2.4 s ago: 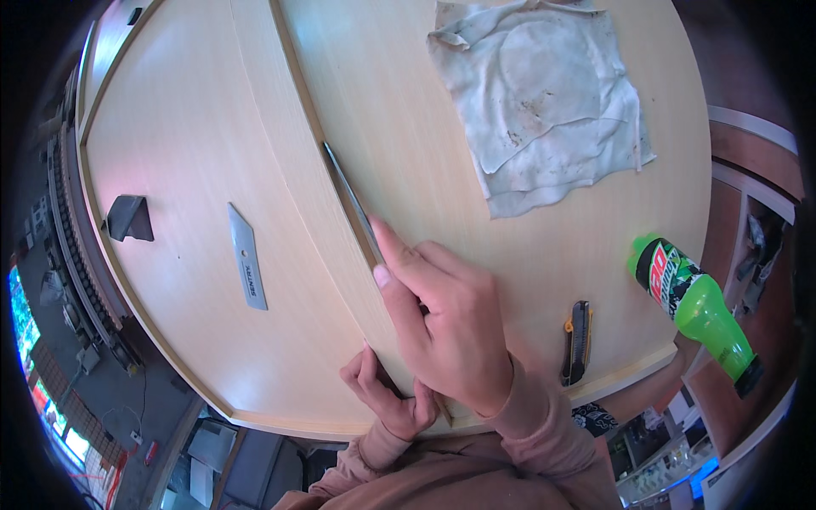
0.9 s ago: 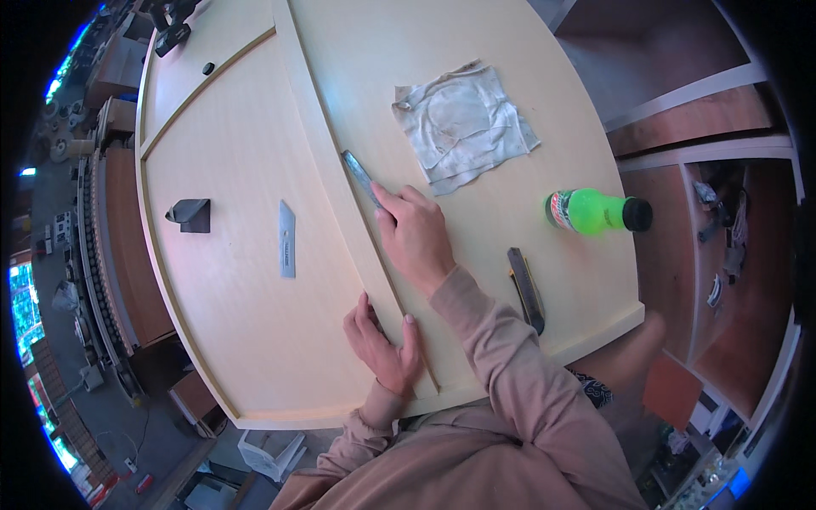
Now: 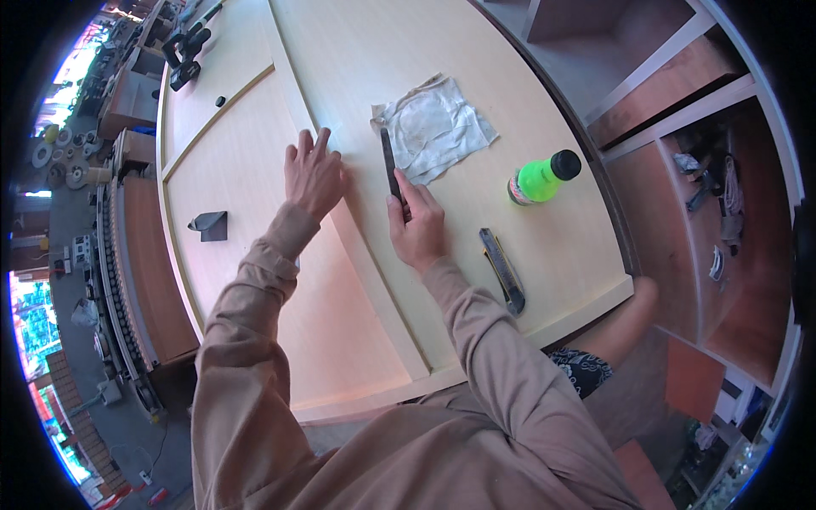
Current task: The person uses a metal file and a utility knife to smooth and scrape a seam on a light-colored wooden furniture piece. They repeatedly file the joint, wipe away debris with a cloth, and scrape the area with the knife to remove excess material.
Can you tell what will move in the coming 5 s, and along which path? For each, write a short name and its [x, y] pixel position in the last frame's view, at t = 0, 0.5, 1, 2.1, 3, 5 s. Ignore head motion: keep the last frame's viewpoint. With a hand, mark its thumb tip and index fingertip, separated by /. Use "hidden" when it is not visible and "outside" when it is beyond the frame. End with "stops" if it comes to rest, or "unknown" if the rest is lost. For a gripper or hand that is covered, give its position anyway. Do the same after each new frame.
flat metal file: [393, 175] [392, 175] [386, 174] [388, 171] [443, 325] [479, 351]
left hand: [339, 173]/[331, 169] [332, 156]/[331, 156] [321, 165]/[331, 163] [311, 209]/[306, 204] [387, 321]/[359, 299] [397, 395]/[374, 357]
right hand: [394, 198]/[398, 170] [391, 198]/[396, 170] [388, 197]/[393, 170] [389, 196]/[392, 173] [453, 343]/[447, 315] [487, 352]/[487, 345]

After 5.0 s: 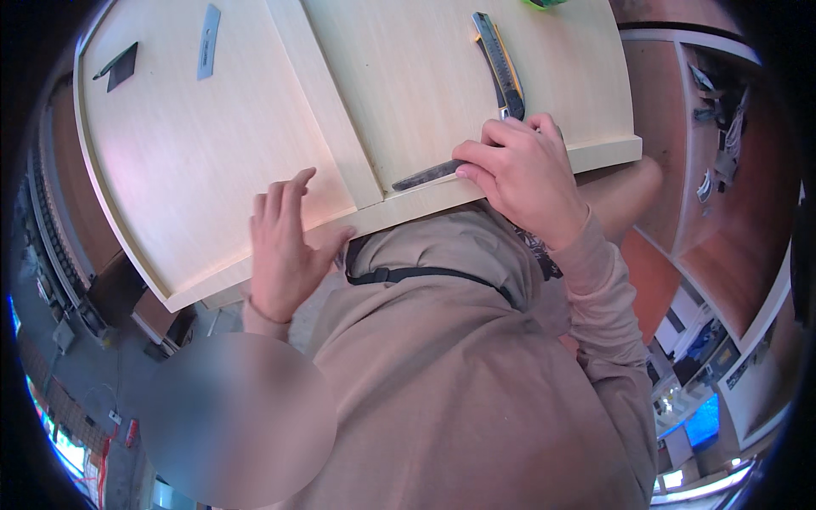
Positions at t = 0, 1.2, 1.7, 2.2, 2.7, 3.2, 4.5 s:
flat metal file: [456, 166] [446, 163] [455, 187] [432, 119] [373, 28] [346, 11] [313, 12]
left hand: [336, 230]/[305, 175] [399, 212]/[336, 158] [393, 209]/[329, 155] [364, 186]/[321, 141] [361, 90]/[356, 82] [290, 82]/[269, 74] [339, 44]/[285, 47]
right hand: [468, 167]/[468, 159] [451, 165]/[456, 156] [480, 202]/[459, 187] [454, 104]/[445, 103] outside outside outside

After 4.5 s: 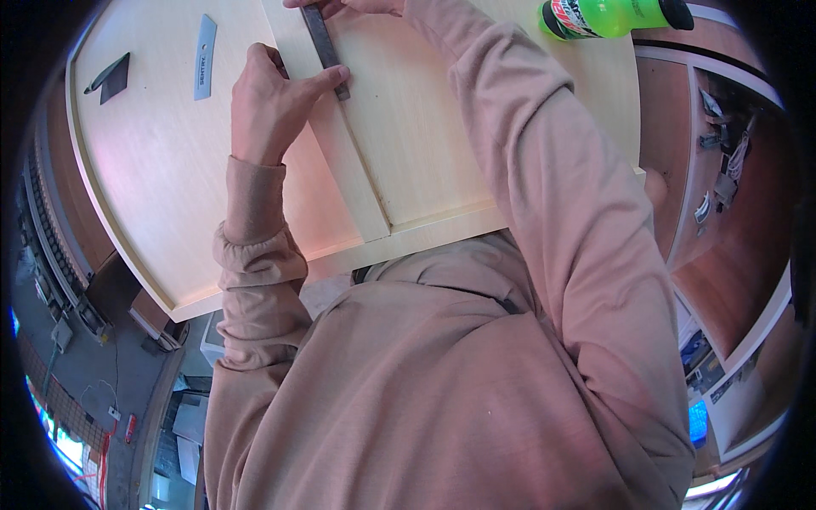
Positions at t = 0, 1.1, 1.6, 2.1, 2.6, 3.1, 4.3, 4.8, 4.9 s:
flat metal file: [318, 32] [330, 62] [338, 79] [340, 91] [346, 65] [343, 77] [394, 100] [503, 134] [517, 135]
left hand: [345, 70]/[287, 68] [356, 103]/[289, 72] [362, 124]/[287, 78] [368, 148]/[285, 86] [361, 121]/[278, 64] [365, 133]/[280, 71] [328, 141]/[273, 95] [371, 207]/[371, 194] [372, 202]/[371, 196]
right hand: [288, 4]/outside [305, 30]/outside [313, 48]/outside [319, 73]/[311, 10] [324, 32]/outside [321, 50]/outside [379, 61]/outside [521, 102]/[567, 63] [538, 107]/[588, 75]

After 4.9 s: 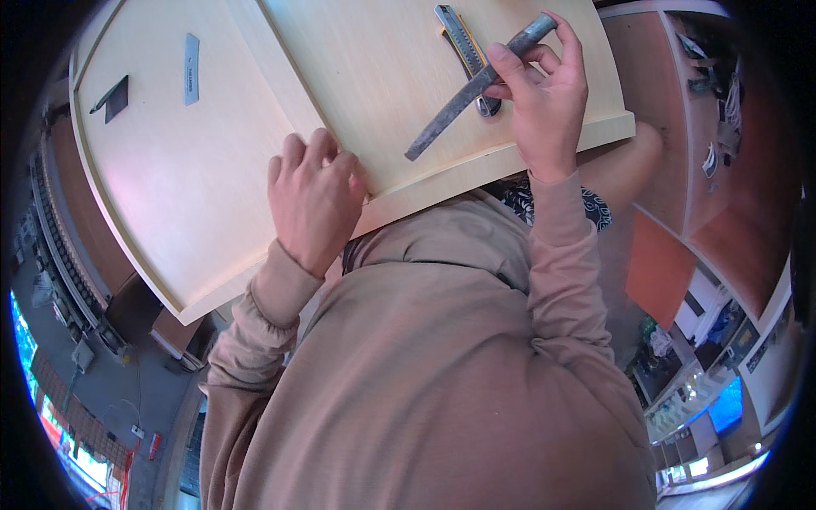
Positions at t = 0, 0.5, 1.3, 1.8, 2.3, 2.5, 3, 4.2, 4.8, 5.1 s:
flat metal file: [478, 84] [529, 99] [503, 15] outside [327, 2] [315, 14] [313, 69] [324, 22] [344, 49] [355, 64]
stained white cloth: hidden outside outside [347, 4] [349, 17] [342, 26] [377, 27] [390, 72] [389, 52] [403, 76]
left hand: [352, 176]/[349, 170] [363, 183]/[367, 186] outside [321, 63]/[321, 54] [315, 49]/[308, 42] [311, 56]/[303, 40] [323, 85]/[260, 27] [330, 116]/[261, 31] stops
right hand: [487, 49]/[537, 16] [561, 80]/[592, 81] outside outside outside outside outside [305, 12]/outside outside outside

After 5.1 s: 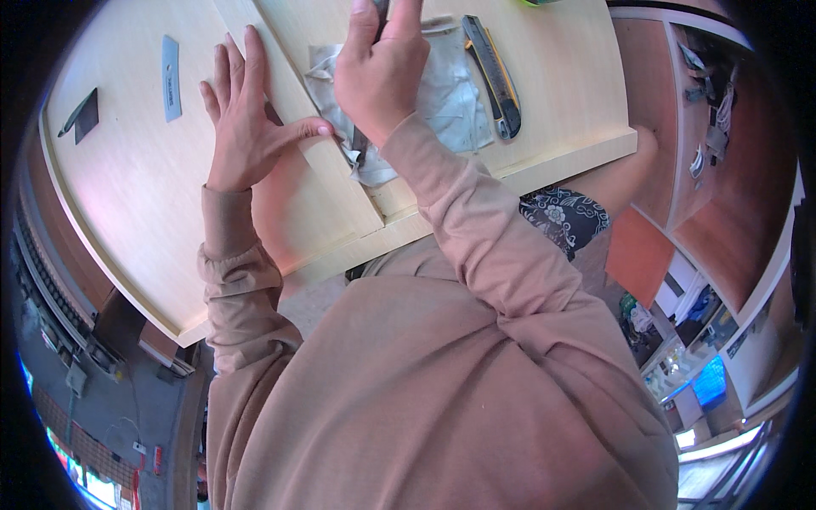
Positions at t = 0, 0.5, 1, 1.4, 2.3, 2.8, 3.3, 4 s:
flat metal file: [370, 76] [342, 117] hidden hidden [352, 33] [355, 62] [355, 63] [385, 88]
stained white cloth: [427, 96] [417, 76] [412, 69] [408, 63] [421, 103] [428, 115] [427, 116] [371, 88]
left hand: [335, 133]/[247, 34] [334, 132]/[249, 33] [332, 133]/[249, 34] [332, 130]/[249, 33] [331, 128]/[249, 31] [336, 126]/[251, 29] [333, 122]/[251, 29] [316, 103]/[304, 48]
right hand: outside outside outside outside [330, 31]/[342, 3] [334, 54]/[344, 24] [332, 51]/[343, 23] outside

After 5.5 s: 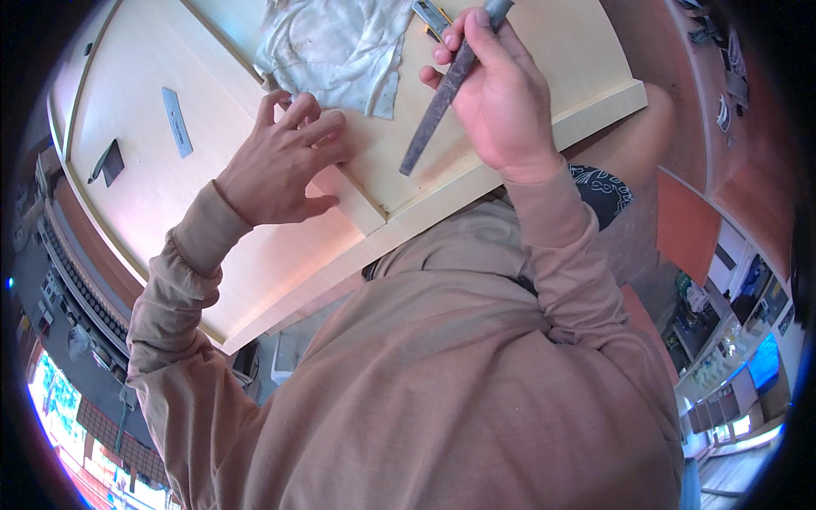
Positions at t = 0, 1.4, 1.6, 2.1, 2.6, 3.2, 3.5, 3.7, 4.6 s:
flat metal file: [451, 82] [416, 105] [411, 105] [536, 80] [559, 104] [552, 142] [467, 174] [452, 169] [445, 169]
left hand: [323, 196]/[339, 156] [312, 196]/[298, 171] [325, 192]/[316, 159] [334, 188]/[339, 160] [333, 192]/[334, 160] [313, 278]/[302, 274] [338, 244]/[305, 213] [402, 234]/[307, 189] [417, 228]/[316, 184]
right hand: [474, 12]/[454, 16] [451, 56]/[449, 63] [455, 52]/[452, 65] [628, 35]/[603, 45] [655, 83]/[651, 61] [554, 234]/[533, 187] [501, 179]/[484, 161] [475, 169]/[471, 160] [465, 167]/[451, 152]

